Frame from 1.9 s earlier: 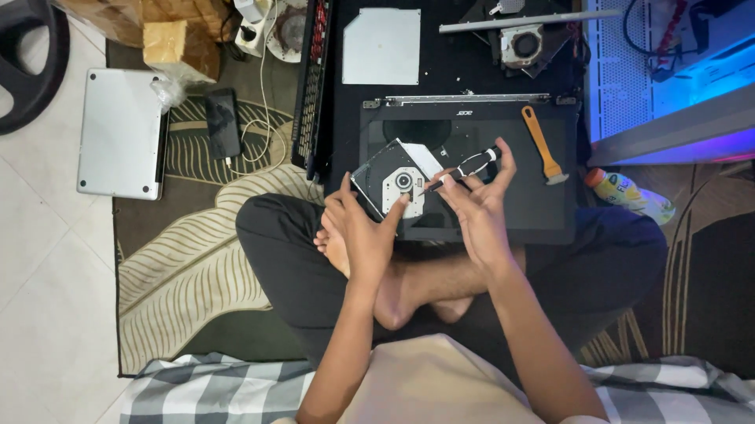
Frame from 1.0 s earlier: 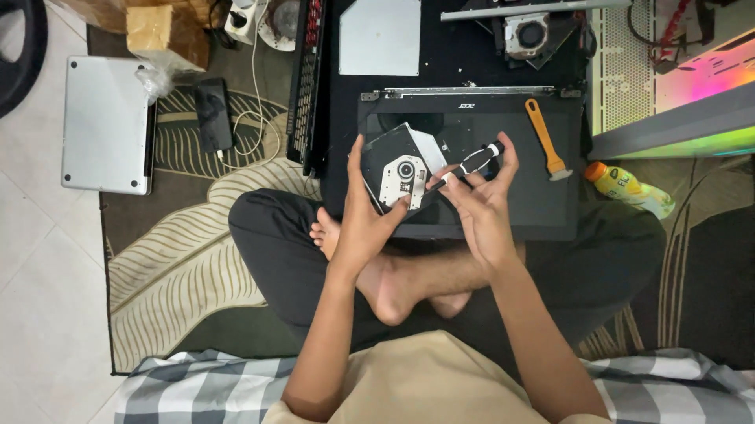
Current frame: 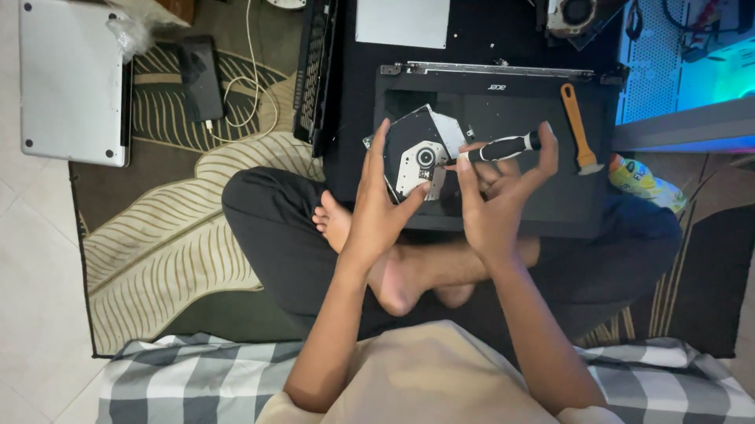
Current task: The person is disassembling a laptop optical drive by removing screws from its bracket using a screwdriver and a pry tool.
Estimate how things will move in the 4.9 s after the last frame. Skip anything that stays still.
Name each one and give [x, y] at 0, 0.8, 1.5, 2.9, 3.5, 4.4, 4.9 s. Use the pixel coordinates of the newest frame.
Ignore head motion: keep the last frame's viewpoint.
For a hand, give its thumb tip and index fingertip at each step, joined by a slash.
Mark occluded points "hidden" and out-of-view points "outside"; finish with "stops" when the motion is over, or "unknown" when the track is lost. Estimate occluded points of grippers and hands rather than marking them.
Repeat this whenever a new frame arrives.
laptop optical drive: [422, 152] [419, 152] [419, 154] [441, 161] [451, 163] [461, 194] [447, 192]
black and white screwdriver: [495, 150] [468, 155] [462, 162] [518, 195] [468, 242] [468, 253] [444, 248]
left hand: [428, 192]/[383, 121] [427, 192]/[384, 120] [426, 193]/[385, 122] [437, 192]/[388, 131] [433, 151]/[428, 133] [416, 148]/[459, 120] [420, 133]/[469, 138]
right hand: [465, 162]/[552, 132] [450, 169]/[506, 140] [450, 170]/[495, 146] [493, 191]/[492, 181] [460, 243]/[461, 197] [480, 254]/[451, 221] [455, 254]/[432, 215]

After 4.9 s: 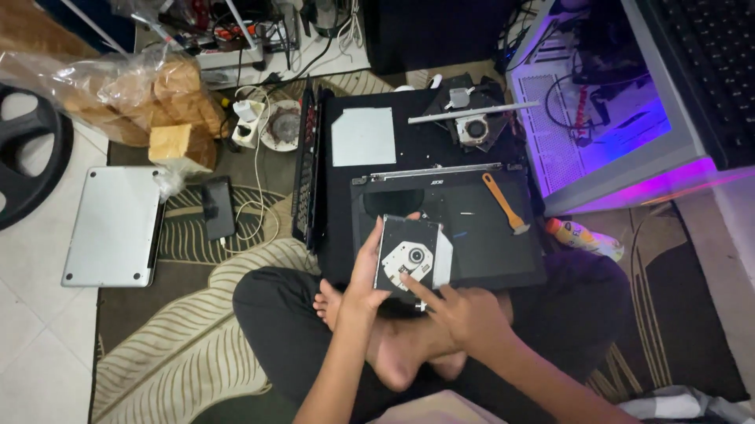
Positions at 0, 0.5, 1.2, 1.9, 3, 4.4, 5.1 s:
black and white screwdriver: [422, 306] [424, 311] [427, 291] [418, 302] [417, 291] [412, 305] [420, 293]
left hand: [384, 215]/[420, 214] [380, 216]/[417, 214] [377, 214]/[414, 208] [373, 213]/[408, 203] stops
right hand: [434, 311]/[406, 278] [418, 327]/[405, 279] [410, 321]/[409, 267] [415, 321]/[405, 269] [418, 315]/[412, 270] [414, 326]/[399, 273] [417, 312]/[405, 264]

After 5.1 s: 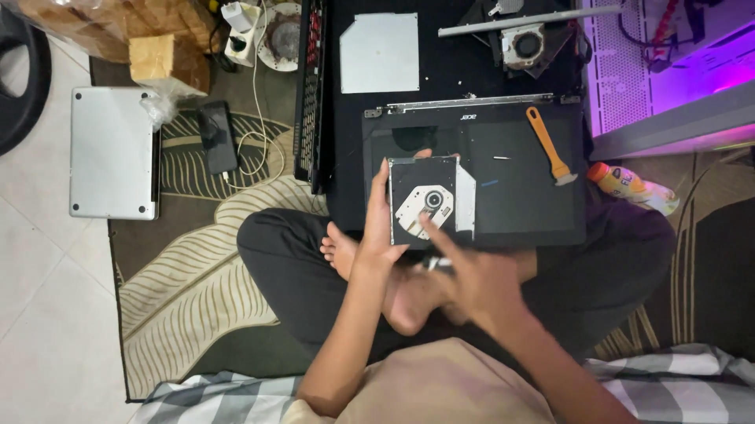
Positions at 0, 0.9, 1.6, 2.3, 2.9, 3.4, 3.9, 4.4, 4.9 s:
laptop optical drive: [429, 200] [429, 203] [431, 204] [431, 204] [419, 199] [415, 193] [419, 193] [421, 193] [434, 215]
black and white screwdriver: [439, 264] [445, 265] [457, 267] [464, 260] [526, 202] [513, 227] stops
orange-handled brush: [549, 146] [549, 146] [549, 146] [549, 146] [549, 146] [549, 146] [552, 146] [569, 146] [533, 218]
left hand: [386, 159]/[431, 146] [386, 159]/[429, 146] [386, 161]/[429, 148] [387, 161]/[429, 149] [351, 167]/[410, 144] [345, 167]/[402, 142] [350, 164]/[411, 138] [363, 158]/[414, 137] [372, 184]/[431, 156]
right hand: [432, 272]/[422, 220] [431, 277]/[417, 222] [422, 268]/[438, 203] [431, 260]/[440, 229] [546, 167]/[551, 159] [468, 188]/[494, 172] [535, 151]/[567, 147] [564, 165]/[584, 138] [521, 215]/[526, 214]

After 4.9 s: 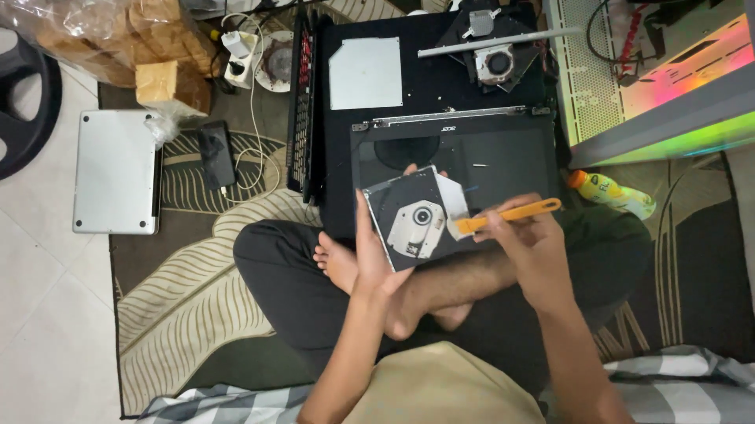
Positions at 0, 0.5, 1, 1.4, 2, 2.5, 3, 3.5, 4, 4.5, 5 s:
laptop optical drive: [415, 218] [427, 234] [425, 231] [423, 228] [430, 227] [435, 227] [433, 235] [432, 238] [415, 226] [418, 229] [420, 234]
orange-handled brush: [504, 217] [454, 263] [465, 248] [513, 230] [508, 229] [495, 227] [474, 217] [456, 216] [483, 257] [445, 295] [425, 292]
left hand: [356, 189]/[411, 163] [374, 209]/[430, 183] [371, 202]/[427, 177] [371, 198]/[428, 174] [375, 197]/[435, 174] [380, 195]/[436, 173] [388, 196]/[445, 180] [387, 205]/[438, 185] [362, 201]/[411, 175] [365, 205]/[334, 233] [371, 204]/[317, 229]
right hand: [495, 215]/[499, 215] [454, 250]/[453, 263] [474, 235]/[470, 243] [501, 229]/[493, 238] [505, 224]/[503, 229] [501, 223]/[497, 229] [461, 218]/[461, 225] [458, 219]/[455, 231] [470, 251]/[472, 260] [466, 281]/[437, 258] [445, 285]/[422, 260]

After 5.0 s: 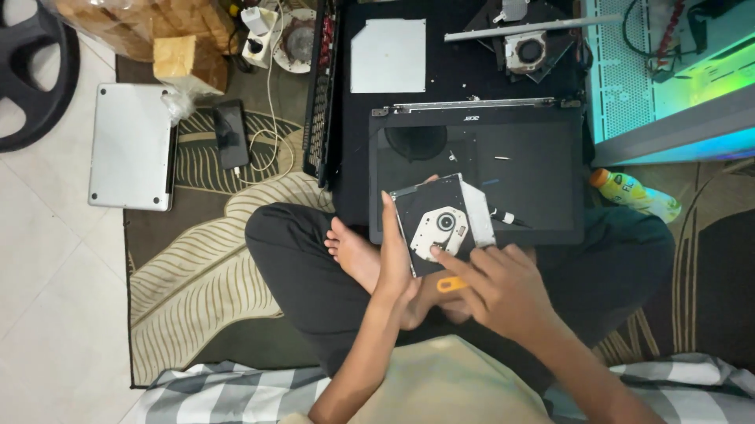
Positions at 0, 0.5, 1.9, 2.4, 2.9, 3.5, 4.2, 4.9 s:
laptop optical drive: [439, 224] [437, 225] [378, 243] [409, 282] [352, 242] [383, 225] [411, 176] [427, 197]
black and white screwdriver: [503, 216] [503, 216] [503, 216] [449, 244] hidden hidden hidden hidden
orange-handled brush: [455, 284] [455, 287] [551, 167] [547, 158] stops
small metal screwdriver bit: [503, 158] [503, 158] [503, 158] [503, 158] [503, 158] [507, 157] [460, 219] hidden
left hand: [391, 190]/[333, 213] [388, 192]/[330, 214] [358, 253]/[353, 220] [389, 246]/[419, 227] [320, 231]/[346, 211] [351, 216]/[366, 205] [371, 178]/[400, 157] [391, 206]/[412, 173]
right hand: [463, 277]/[441, 251] [466, 280]/[437, 255] [559, 212]/[554, 201] [479, 267]/[475, 270] [479, 253]/[476, 250] [506, 159]/[510, 151] [464, 232]/[455, 217] [461, 251]/[463, 248]

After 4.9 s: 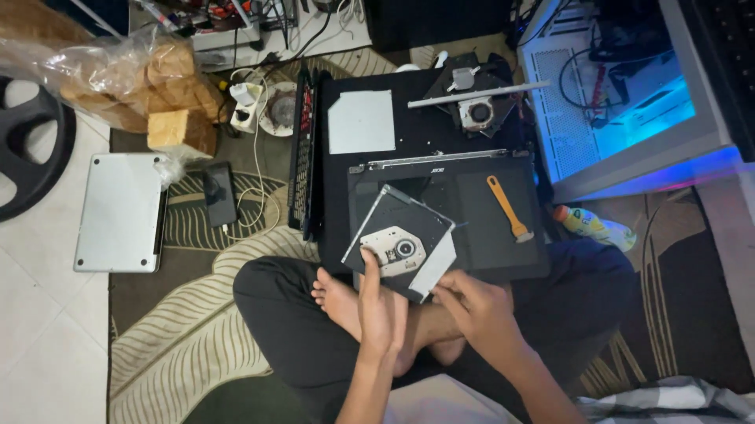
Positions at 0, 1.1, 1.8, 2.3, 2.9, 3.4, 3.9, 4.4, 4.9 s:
laptop optical drive: [400, 244] [389, 289] [414, 223] [424, 218] [426, 218] [382, 244] stops
black and white screwdriver: hidden [451, 286] [543, 191] [473, 194] [470, 182] [462, 174] [420, 160] [429, 154] [439, 148]
left hand: [368, 254]/[385, 223] [359, 267]/[354, 261] [413, 239]/[389, 190] [415, 226]/[400, 182] [422, 226]/[405, 184] [381, 240]/[360, 222] [382, 238]/[370, 217] [377, 238]/[369, 223] [376, 236]/[369, 220]
right hand: [437, 292]/[438, 288] [460, 311]/[454, 299] [500, 223]/[608, 162] [441, 217]/[530, 164] [444, 211]/[527, 144] [457, 177]/[499, 135] [426, 160]/[402, 142] [426, 159]/[401, 143] [433, 157]/[408, 129]

